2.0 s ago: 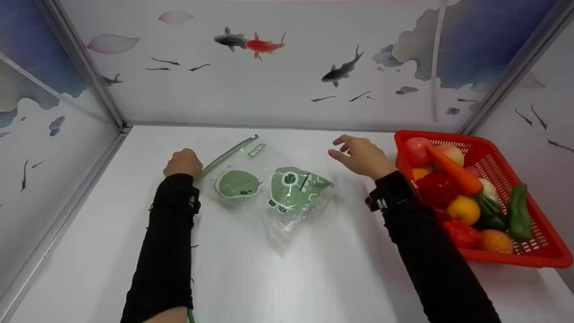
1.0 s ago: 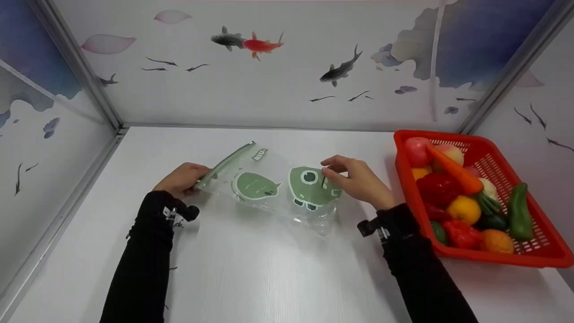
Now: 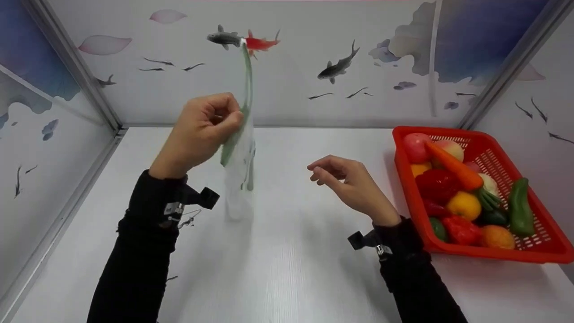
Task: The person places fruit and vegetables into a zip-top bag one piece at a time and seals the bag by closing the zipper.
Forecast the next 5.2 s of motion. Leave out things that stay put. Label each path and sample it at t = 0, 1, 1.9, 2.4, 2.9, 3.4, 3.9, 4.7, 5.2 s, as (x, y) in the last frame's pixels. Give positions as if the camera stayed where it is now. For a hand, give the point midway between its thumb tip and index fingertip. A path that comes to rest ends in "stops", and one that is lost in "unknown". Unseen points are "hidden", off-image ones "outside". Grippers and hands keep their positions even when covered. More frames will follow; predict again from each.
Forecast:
clear zip-top bag with green print: (239, 148) (267, 180) (278, 180) (286, 187) (282, 185) (281, 186) (285, 192) stops
red plastic basket: (475, 195) (475, 195) (475, 195) (475, 195) (474, 192) (461, 197) (419, 205) (386, 210) (386, 210)
orange carrot with green stem: (458, 169) (458, 169) (458, 169) (458, 169) (458, 169) (444, 171) (404, 178) (374, 183) (374, 183)
pinkish red tomato: (416, 146) (416, 146) (416, 146) (416, 146) (416, 146) (407, 147) (368, 153) (336, 158) (336, 158)
yellow-pink peach: (449, 153) (449, 153) (449, 153) (449, 153) (449, 153) (439, 155) (401, 160) (368, 165) (368, 165)
long green pepper: (520, 208) (520, 208) (520, 208) (520, 208) (520, 208) (501, 213) (458, 219) (422, 219) (422, 219)
left hand: (246, 127) (322, 206) (271, 182) (282, 191) (275, 186) (275, 187) (274, 195) (268, 195) (268, 195)
right hand: (317, 173) (324, 195) (340, 202) (367, 204) (425, 215) (401, 213) (357, 227) (371, 233) (394, 191)

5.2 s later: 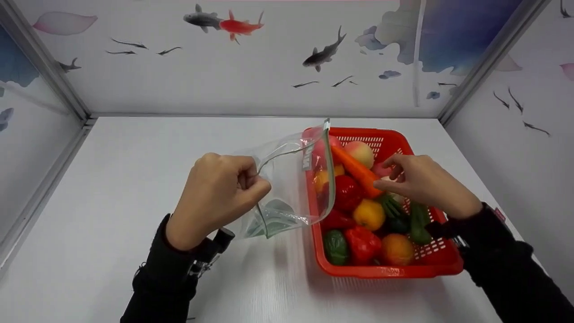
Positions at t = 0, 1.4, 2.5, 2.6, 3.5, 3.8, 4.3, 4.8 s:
clear zip-top bag with green print: (269, 187) (267, 185) (267, 184) (267, 184) (269, 195) (268, 195) (260, 201) (260, 203)
orange carrot with green stem: (361, 174) (367, 163) (371, 183) (358, 184) (265, 197) (254, 202) (243, 216) (242, 215)
left hand: (256, 189) (256, 186) (257, 185) (258, 186) (267, 192) (265, 193) (259, 188) (259, 186)
right hand: (381, 182) (385, 174) (400, 189) (387, 190) (287, 203) (283, 208) (273, 206) (283, 214)

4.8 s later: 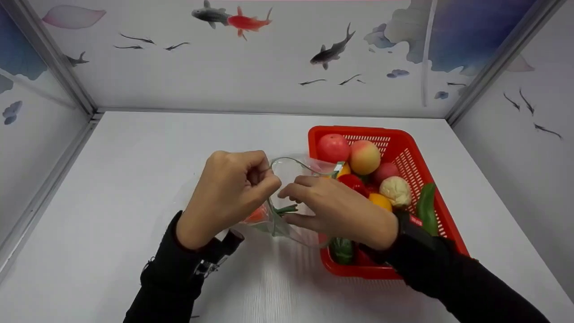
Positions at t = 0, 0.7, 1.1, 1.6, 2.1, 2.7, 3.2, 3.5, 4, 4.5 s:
pinkish red tomato: (333, 149) (333, 149) (333, 149) (331, 148) (332, 147) (340, 143) (363, 141) (385, 141) (387, 172) (345, 201)
right hand: (289, 212) (365, 167) (350, 142) (338, 149) (338, 151) (346, 142) (370, 140) (392, 141) (393, 170) (354, 197)

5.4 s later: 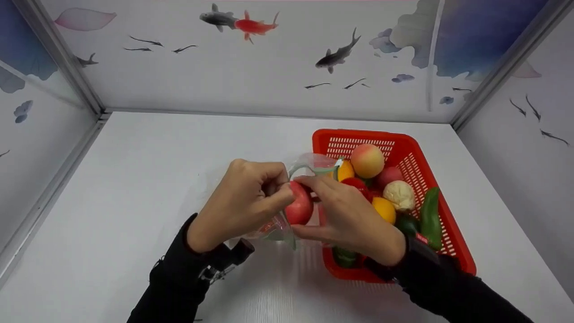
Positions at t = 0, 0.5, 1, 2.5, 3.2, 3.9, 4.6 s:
orange carrot with green stem: (251, 231) (252, 229) (253, 226) (255, 221) stops
yellow-pink peach: (367, 161) (367, 161) (367, 161) (367, 161) (365, 160) (373, 154) (387, 167)
left hand: (283, 196) (284, 196) (279, 192) (275, 191) (277, 191) (274, 190) (272, 188)

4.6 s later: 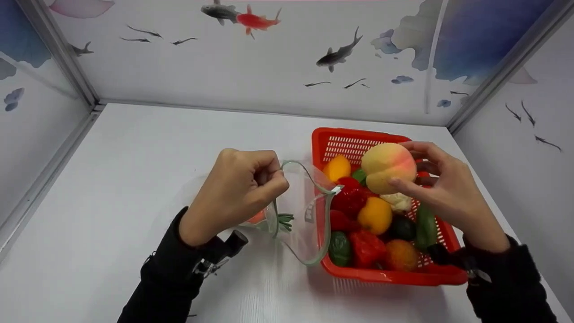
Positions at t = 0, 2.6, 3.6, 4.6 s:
clear zip-top bag with green print: (267, 210) (255, 216) (262, 216) (264, 216)
yellow-pink peach: (388, 168) hidden (269, 203) (273, 203)
right hand: (395, 167) (274, 218) (381, 199) (422, 207)

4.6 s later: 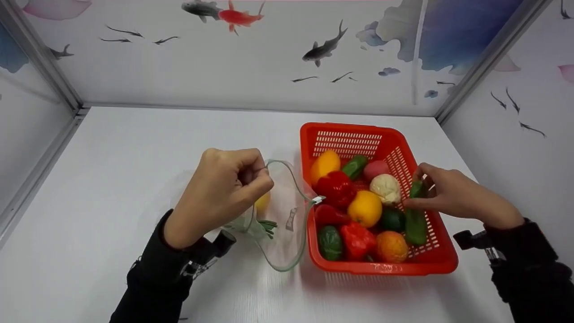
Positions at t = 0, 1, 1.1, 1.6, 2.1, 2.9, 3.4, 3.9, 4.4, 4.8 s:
long green pepper: (416, 213) (447, 225) (448, 222) (436, 204) (399, 212) (301, 211) (258, 220) hidden hidden hidden
right hand: (411, 197) (450, 217) (453, 216) (446, 208) (418, 218) (312, 223) (265, 216) (259, 209) (273, 226) (337, 187)

